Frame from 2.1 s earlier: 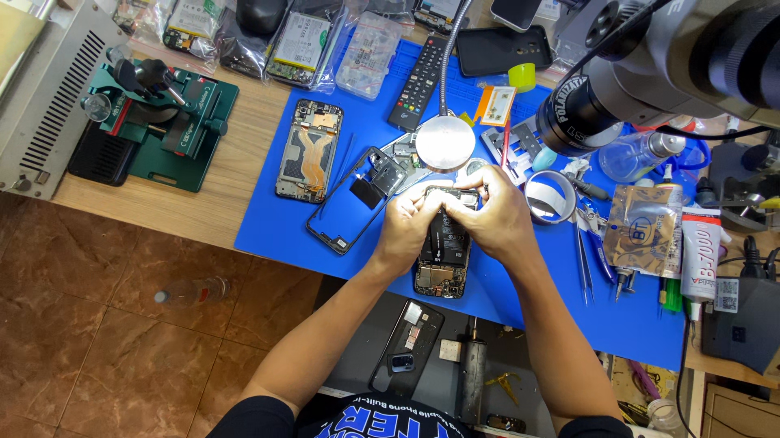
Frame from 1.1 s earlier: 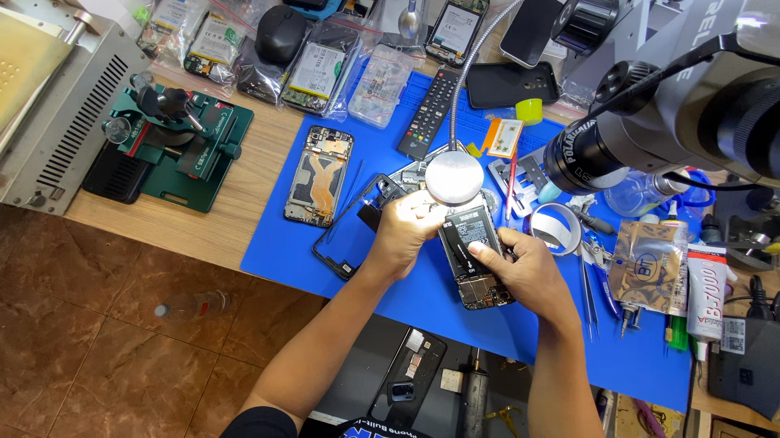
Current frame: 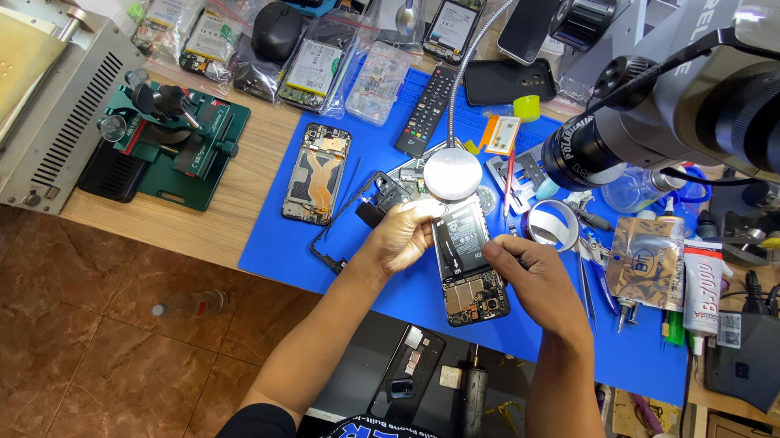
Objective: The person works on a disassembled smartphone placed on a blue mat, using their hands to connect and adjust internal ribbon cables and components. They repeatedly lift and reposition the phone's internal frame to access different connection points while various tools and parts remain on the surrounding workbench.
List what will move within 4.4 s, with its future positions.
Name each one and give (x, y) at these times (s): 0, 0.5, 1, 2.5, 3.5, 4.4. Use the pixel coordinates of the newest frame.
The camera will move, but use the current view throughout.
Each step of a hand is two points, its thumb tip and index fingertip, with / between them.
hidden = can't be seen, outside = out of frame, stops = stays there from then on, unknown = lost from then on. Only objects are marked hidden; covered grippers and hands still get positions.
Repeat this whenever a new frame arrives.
opened smartphone with exposed black battery: (467, 260) (465, 272) (458, 280) (451, 282) (454, 282) (456, 285)
left hand: (446, 208)/(446, 199) (471, 223)/(461, 200) (459, 231)/(459, 222) (456, 233)/(462, 228) (447, 225)/(464, 222) (454, 245)/(461, 221)
right hand: (481, 241)/(486, 274) (484, 230)/(484, 211) (467, 234)/(469, 222) (465, 238)/(465, 235) (468, 240)/(468, 234) (475, 249)/(477, 238)

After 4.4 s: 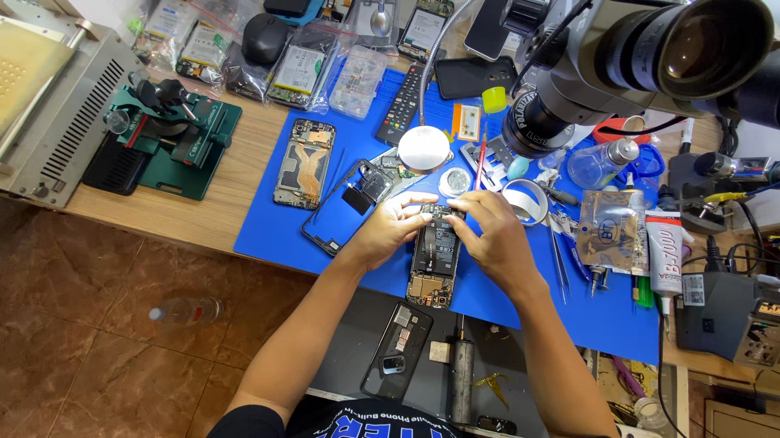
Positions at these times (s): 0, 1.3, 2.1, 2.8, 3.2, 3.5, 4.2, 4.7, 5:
right hand: (449, 217)/(450, 207) (431, 179)/(433, 222) (442, 215)/(441, 209) (442, 213)/(443, 209) (442, 213)/(442, 210) (438, 217)/(444, 212) (441, 220)/(442, 215) (450, 219)/(450, 201) (450, 214)/(450, 200)

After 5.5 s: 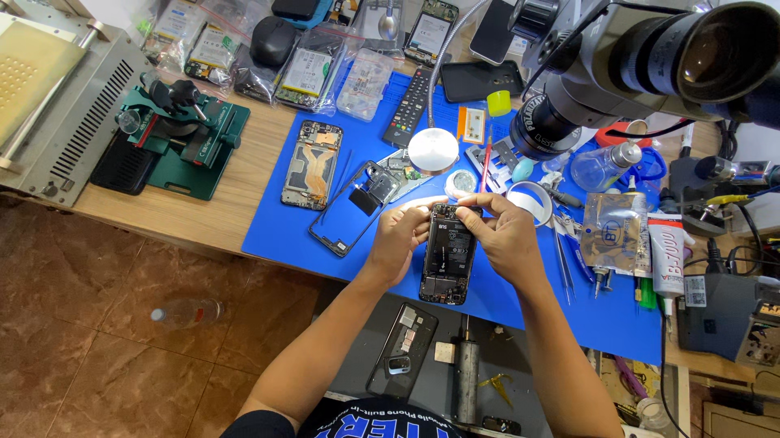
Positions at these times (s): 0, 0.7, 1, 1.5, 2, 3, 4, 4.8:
opened smartphone with exposed black battery: (448, 253) (449, 255) (448, 255) (447, 254) (454, 236) (458, 240) (437, 261) (438, 262)
left hand: (432, 209)/(450, 197) (449, 204)/(464, 196) (448, 207)/(460, 200) (446, 205)/(458, 198) (448, 222)/(460, 209) (445, 234)/(459, 214) (431, 215)/(444, 205) (437, 216)/(447, 209)
right hand: (460, 213)/(461, 206) (456, 210)/(456, 204) (456, 213)/(456, 205) (459, 203)/(453, 199) (474, 223)/(477, 212) (474, 225)/(481, 215) (455, 223)/(454, 219) (454, 224)/(450, 220)

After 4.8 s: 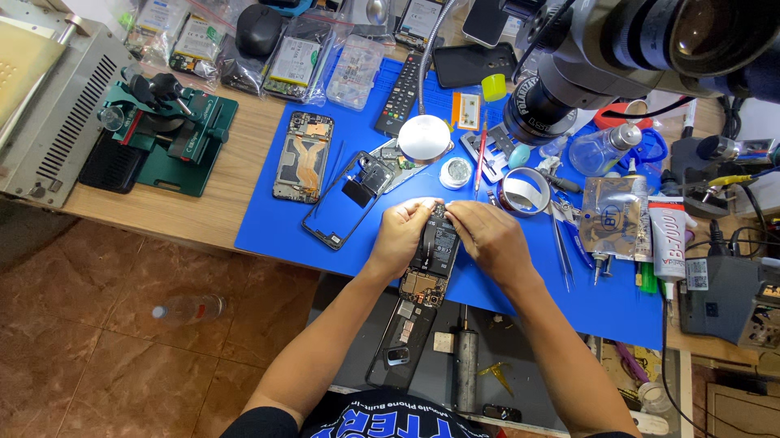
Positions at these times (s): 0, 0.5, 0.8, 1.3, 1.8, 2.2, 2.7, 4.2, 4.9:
left hand: (432, 206)/(442, 199) (438, 208)/(444, 200) (438, 208)/(444, 201) (431, 201)/(438, 198) (431, 199)/(438, 193) (433, 202)/(442, 195) (433, 198)/(442, 196) (435, 205)/(441, 196) (426, 190)/(429, 179)
right hand: (449, 214)/(445, 210) (447, 210)/(446, 209) (448, 209)/(445, 206) (457, 184)/(451, 191) (455, 192)/(451, 194) (453, 204)/(449, 206) (454, 204)/(452, 211) (441, 210)/(444, 201) (445, 206)/(461, 182)

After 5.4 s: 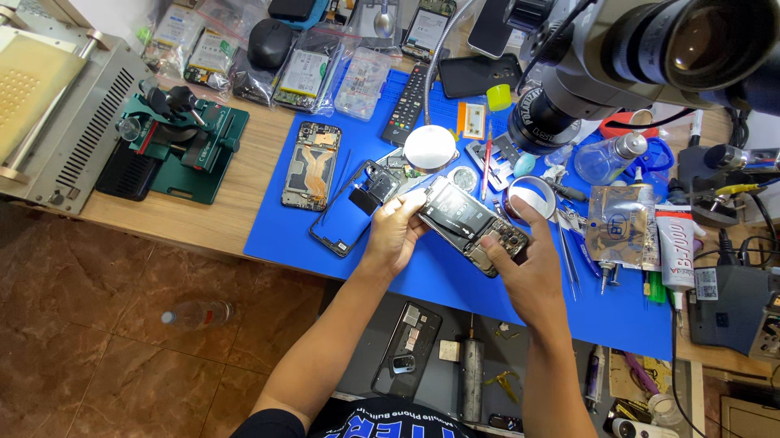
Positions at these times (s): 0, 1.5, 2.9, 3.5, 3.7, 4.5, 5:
opened smartphone with exposed black battery: (470, 225) (475, 230) (481, 221) (472, 222) (448, 235) (453, 248) (457, 244)
left hand: (424, 194)/(423, 192) (432, 197)/(435, 190) (438, 214)/(437, 191) (432, 208)/(432, 188) (422, 203)/(422, 189) (440, 227)/(455, 215) (446, 234)/(460, 212)
right hand: (491, 235)/(518, 195) (485, 261)/(508, 217) (510, 236)/(520, 203) (501, 247)/(505, 227) (461, 272)/(462, 257) (466, 236)/(476, 223) (477, 236)/(485, 226)

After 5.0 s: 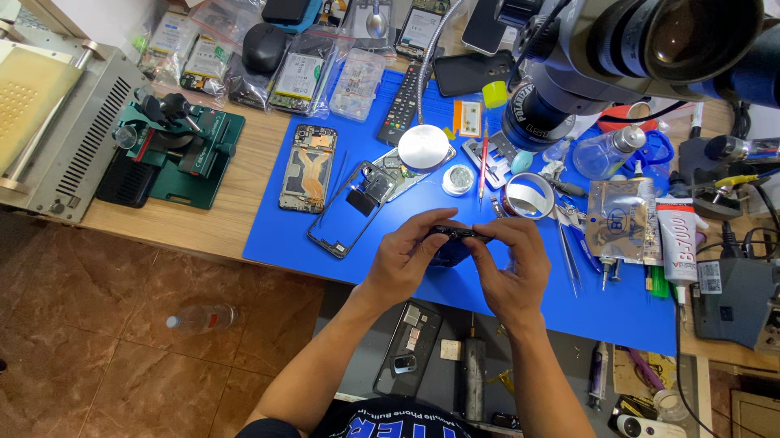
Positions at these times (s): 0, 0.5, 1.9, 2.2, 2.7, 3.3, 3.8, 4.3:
opened smartphone with exposed black battery: (452, 243) (451, 248) (436, 253) (435, 255) stops
left hand: (440, 234)/(454, 212) (445, 233)/(455, 220) (440, 201)/(444, 201) (437, 208)/(440, 206) (438, 206)/(441, 204) (434, 209)/(438, 204) (439, 207)/(449, 203) (446, 209)/(454, 207)
right hand: (472, 234)/(479, 224) (466, 241)/(476, 230) (449, 208)/(444, 201) (449, 210)/(447, 204) (448, 211)/(446, 207) (446, 214)/(446, 203) (455, 213)/(450, 206) (453, 216)/(455, 214)

